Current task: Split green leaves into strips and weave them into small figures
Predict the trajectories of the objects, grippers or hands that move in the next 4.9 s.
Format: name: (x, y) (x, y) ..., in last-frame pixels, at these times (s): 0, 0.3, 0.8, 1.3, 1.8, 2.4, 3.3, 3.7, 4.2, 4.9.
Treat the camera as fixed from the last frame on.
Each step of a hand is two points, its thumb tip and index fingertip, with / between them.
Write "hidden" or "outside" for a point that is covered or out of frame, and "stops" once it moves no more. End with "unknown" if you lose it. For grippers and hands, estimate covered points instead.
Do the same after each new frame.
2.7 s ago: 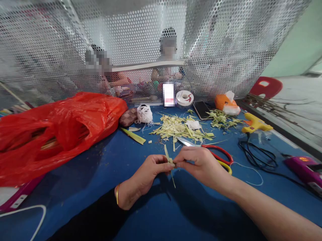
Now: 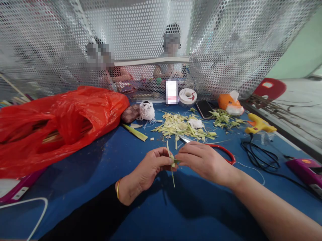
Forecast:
right hand: (182, 162)/(176, 163) (178, 160)/(176, 163) (181, 158)/(178, 163) (183, 157)/(181, 162) (178, 157)/(174, 162) (180, 159)/(172, 163) (181, 157)/(180, 163) (180, 160)/(177, 163) (181, 159)/(180, 163) (180, 156)/(177, 153)

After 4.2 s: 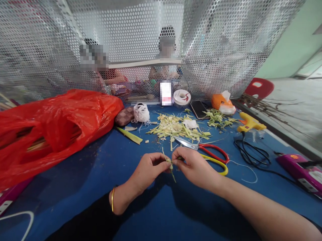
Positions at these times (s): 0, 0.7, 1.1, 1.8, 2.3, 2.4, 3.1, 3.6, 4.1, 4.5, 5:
small woven green leaf figure: (170, 163) (169, 162) (171, 163) (167, 160) (171, 166) (171, 164) (169, 161) (165, 156) (175, 172) (168, 157) (166, 158)
thin white string: (251, 169) (251, 169) (231, 164) (196, 155) hidden hidden hidden hidden hidden hidden hidden
left hand: (174, 164)/(172, 166) (173, 160)/(169, 165) (173, 162)/(170, 162) (168, 158)/(168, 159) (174, 167)/(173, 168) (173, 165)/(172, 166) (171, 159)/(170, 161) (168, 154)/(165, 156) (180, 173)/(177, 174) (170, 155)/(166, 156) (169, 157)/(167, 158)
right hand: (176, 161)/(175, 165) (175, 158)/(172, 156) (239, 162)/(234, 159) (198, 156)/(199, 158) (177, 161)/(177, 165) (176, 160)/(175, 163) (177, 154)/(176, 160) (176, 156)/(177, 162) (174, 161)/(180, 164) (173, 156)/(173, 162) (172, 166)/(171, 170)

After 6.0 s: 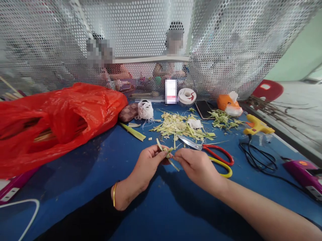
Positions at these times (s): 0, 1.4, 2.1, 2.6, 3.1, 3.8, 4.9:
small woven green leaf figure: (169, 153) (167, 155) (178, 165) (167, 154) (168, 157) (179, 170) (168, 159)
left hand: (172, 151)/(170, 151) (171, 155)/(169, 157) (182, 163)/(176, 162) (171, 151)/(168, 153) (174, 159)/(171, 158) (182, 174)/(176, 166) (173, 157)/(170, 156)
right hand: (177, 157)/(177, 164) (170, 171)/(171, 180) (174, 153)/(180, 159) (173, 162)/(172, 167) (171, 170)/(170, 179) (175, 154)/(179, 159) (173, 161)/(174, 168)

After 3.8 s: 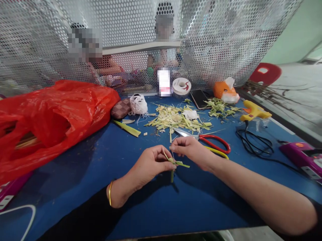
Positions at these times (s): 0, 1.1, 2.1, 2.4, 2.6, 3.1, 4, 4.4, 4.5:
small woven green leaf figure: (174, 163) (163, 153) (172, 158) (167, 152) (166, 153) (165, 152) (167, 153) (165, 151) (165, 152)
left hand: (177, 167)/(171, 160) (168, 151)/(165, 150) (176, 161)/(171, 158) (169, 149)/(167, 149) (169, 150)/(167, 150) (168, 149)/(166, 148) (168, 150)/(164, 144) (167, 146)/(170, 143) (168, 147)/(169, 143)
right hand: (170, 148)/(174, 153) (167, 155)/(169, 162) (167, 149)/(174, 154) (170, 148)/(175, 154) (170, 150)/(175, 158) (169, 149)/(170, 151) (169, 151)/(166, 153) (168, 150)/(166, 149) (168, 151)/(168, 149)

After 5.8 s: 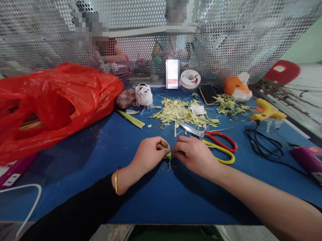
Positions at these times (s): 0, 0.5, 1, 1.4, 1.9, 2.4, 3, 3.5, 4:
left hand: (170, 151)/(168, 150) (169, 150)/(170, 149) (164, 159)/(173, 158) (173, 159)/(174, 163) (173, 148)/(170, 150) (172, 150)/(174, 151) (173, 149)/(174, 151) (173, 148)/(172, 147) (173, 151)/(172, 150)
right hand: (175, 151)/(174, 156) (201, 142)/(200, 138) (180, 154)/(179, 156) (179, 154)/(180, 157) (178, 154)/(179, 157) (175, 148)/(179, 153) (175, 151)/(175, 152) (177, 151)/(178, 154) (177, 145)/(171, 139)

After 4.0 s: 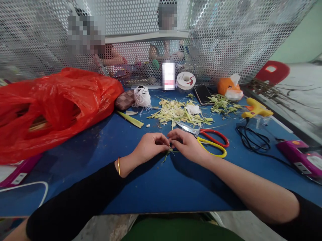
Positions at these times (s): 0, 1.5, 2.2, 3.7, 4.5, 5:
small woven green leaf figure: (170, 151) (168, 150) (168, 149) (163, 147) (168, 150) (166, 152)
left hand: (170, 148)/(169, 146) (165, 142)/(168, 144) (165, 143)/(167, 145) (159, 142)/(159, 144) (168, 144)/(165, 148) (169, 144)/(166, 147)
right hand: (173, 142)/(168, 137) (172, 143)/(171, 146) (175, 142)/(173, 148) (171, 145)/(172, 151) (171, 142)/(173, 148) (170, 140)/(173, 146)

